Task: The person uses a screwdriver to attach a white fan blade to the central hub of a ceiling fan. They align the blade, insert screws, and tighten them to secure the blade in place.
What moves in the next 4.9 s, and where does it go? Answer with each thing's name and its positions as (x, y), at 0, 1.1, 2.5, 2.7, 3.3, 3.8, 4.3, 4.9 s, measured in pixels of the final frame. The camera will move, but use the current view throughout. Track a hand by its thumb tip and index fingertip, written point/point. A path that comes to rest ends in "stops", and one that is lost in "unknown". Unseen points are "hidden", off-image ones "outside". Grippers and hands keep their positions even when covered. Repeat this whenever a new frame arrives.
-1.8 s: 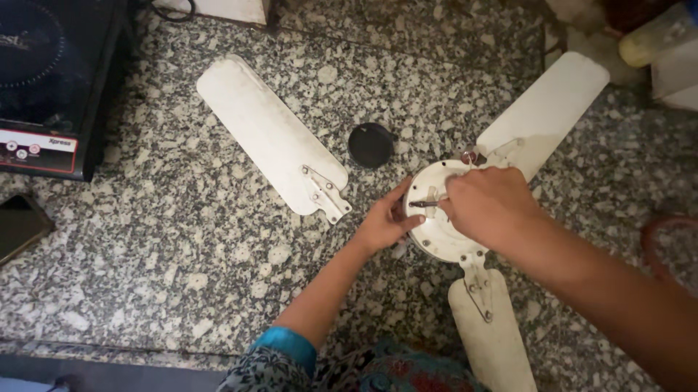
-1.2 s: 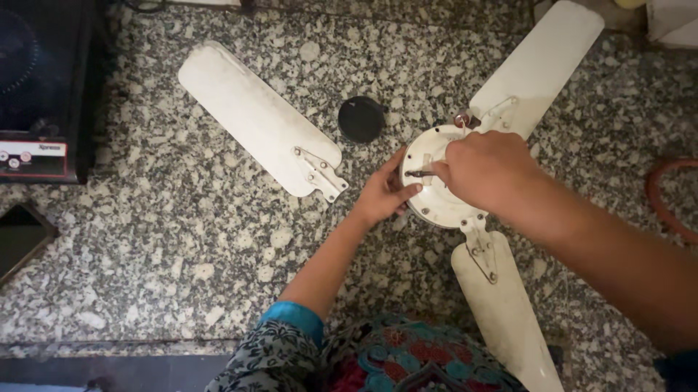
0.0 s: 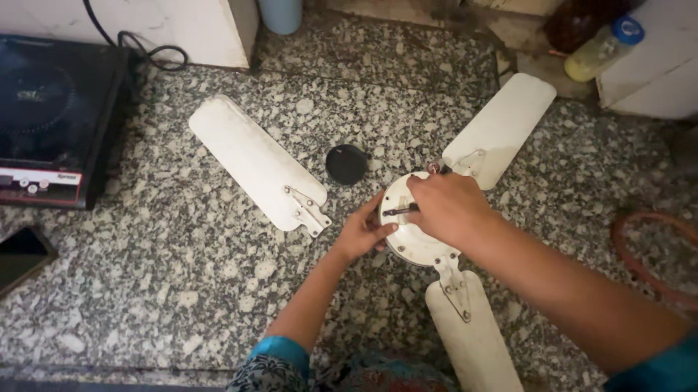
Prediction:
black-handled socket screwdriver: (408, 209) (403, 198) (448, 196) (446, 202) (431, 201) (415, 184) (402, 187) (330, 251)
left hand: (395, 228)/(383, 192) (390, 224)/(380, 190) (386, 208)/(381, 205) (391, 208)/(384, 202) (388, 213)/(388, 205) (382, 204)/(381, 199) (346, 159)/(343, 154) (292, 191)/(294, 160)
right hand: (409, 217)/(421, 199) (411, 213)/(421, 194) (451, 207)/(466, 205) (450, 214)/(460, 212) (432, 210)/(441, 203) (414, 192)/(415, 194) (404, 195)/(402, 197) (337, 260)/(341, 246)

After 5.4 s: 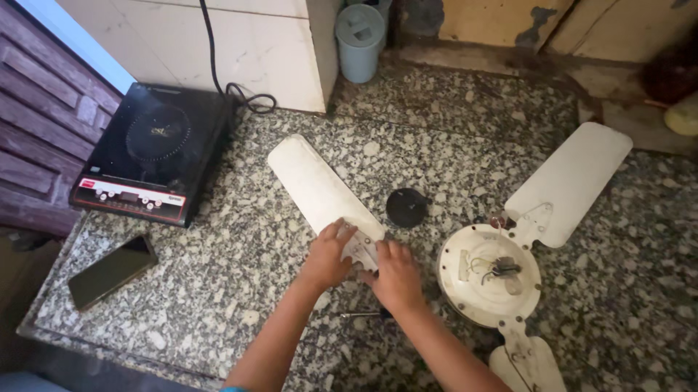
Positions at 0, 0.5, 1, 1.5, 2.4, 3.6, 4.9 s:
white fan blade with bracket: (325, 198) (336, 220) (320, 281) (348, 272) (353, 258) (355, 256) (357, 252)
left hand: (347, 261)/(354, 225) (358, 286)/(373, 215) (387, 257)/(360, 251) (409, 256)/(382, 247) (412, 251)/(386, 237) (408, 253)/(389, 234) (422, 212)/(424, 211)
right hand: (360, 274)/(378, 241) (391, 273)/(399, 248) (451, 281)/(446, 258) (491, 297)/(498, 276) (490, 303)/(487, 287) (489, 301)/(489, 282) (486, 263)/(484, 246)

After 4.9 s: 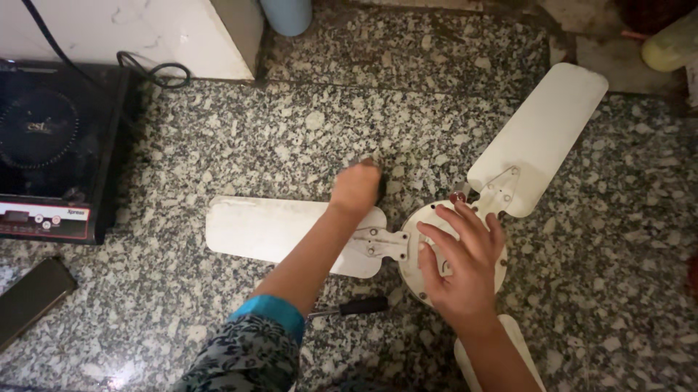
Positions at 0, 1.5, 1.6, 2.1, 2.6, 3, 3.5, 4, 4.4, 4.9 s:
small metal screw: hidden (464, 300) (468, 308) (481, 334) (489, 340) (476, 303) (426, 253) (411, 243) (410, 245) (405, 247)
left hand: (369, 181)/(371, 180) (451, 296)/(457, 296) (459, 308)/(463, 307) (469, 335)/(470, 328) (483, 353)/(489, 352) (429, 313)/(431, 284) (285, 279)/(298, 275) (321, 266)/(322, 255) (321, 268)/(318, 257) (321, 268)/(317, 260)
right hand: (424, 247)/(421, 229) (474, 317)/(477, 304) (479, 327)/(479, 314) (495, 360)/(491, 336) (495, 340)/(495, 323) (482, 313)/(481, 294) (434, 257)/(431, 249) (416, 246)/(412, 241) stops

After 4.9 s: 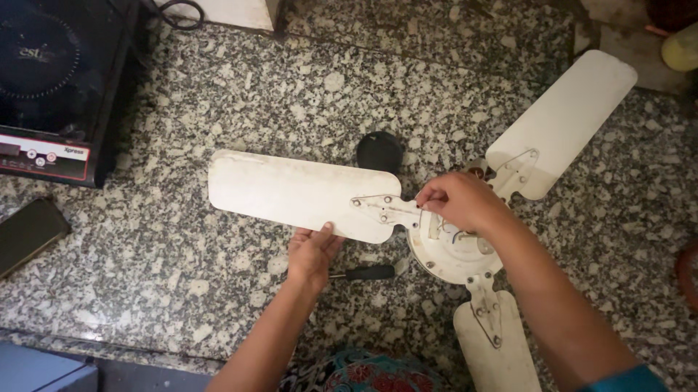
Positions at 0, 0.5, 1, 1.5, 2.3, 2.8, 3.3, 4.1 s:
black-handled socket screwdriver: (352, 274) (352, 274) (352, 274) (352, 274) (352, 274) (352, 274) (366, 298) (447, 229)
right hand: (429, 206)/(423, 202) (424, 204)/(424, 201) (411, 231)/(411, 228) (422, 214)/(411, 204) (420, 210)/(423, 207) (395, 240)/(407, 238) (386, 302)/(380, 291) (486, 246)/(465, 227)

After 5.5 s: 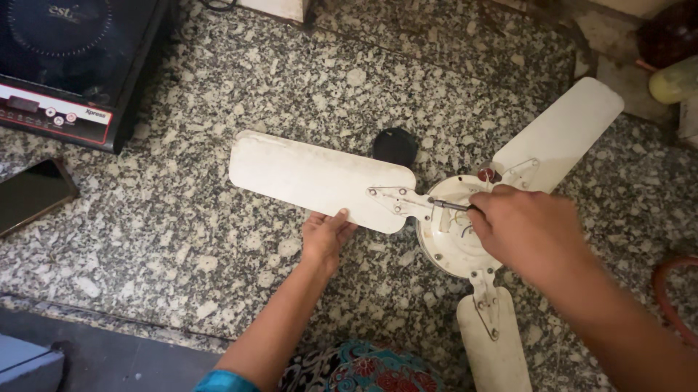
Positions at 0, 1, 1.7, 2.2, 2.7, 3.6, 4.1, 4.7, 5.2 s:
black-handled socket screwdriver: (467, 208) (465, 206) (450, 198) (443, 200) (456, 200) (462, 202) (462, 197) (461, 199) (461, 192)
right hand: (477, 216)/(484, 218) (473, 210)/(481, 202) (462, 204)/(479, 200) (462, 202)/(473, 184) (469, 205)/(473, 182) (471, 208)/(479, 182) (481, 208)/(474, 177) (490, 205)/(457, 172) (492, 200)/(482, 179)

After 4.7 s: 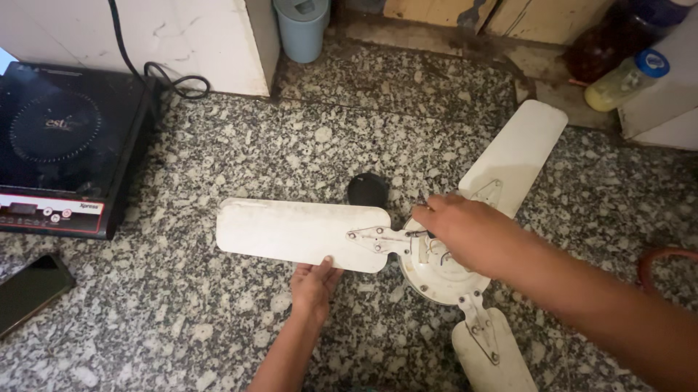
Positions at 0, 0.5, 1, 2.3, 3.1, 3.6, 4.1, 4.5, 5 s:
black-handled socket screwdriver: (425, 233) (425, 227) (423, 225) (421, 230) (422, 227) (427, 230) (410, 230) (418, 229) (419, 231)
right hand: (447, 234)/(413, 210) (450, 230)/(438, 213) (446, 228)/(438, 215) (451, 235)/(434, 221) (443, 233)/(439, 223) (454, 241)/(454, 235) (440, 233)/(435, 230) (437, 236)/(435, 225) (434, 236)/(432, 238)

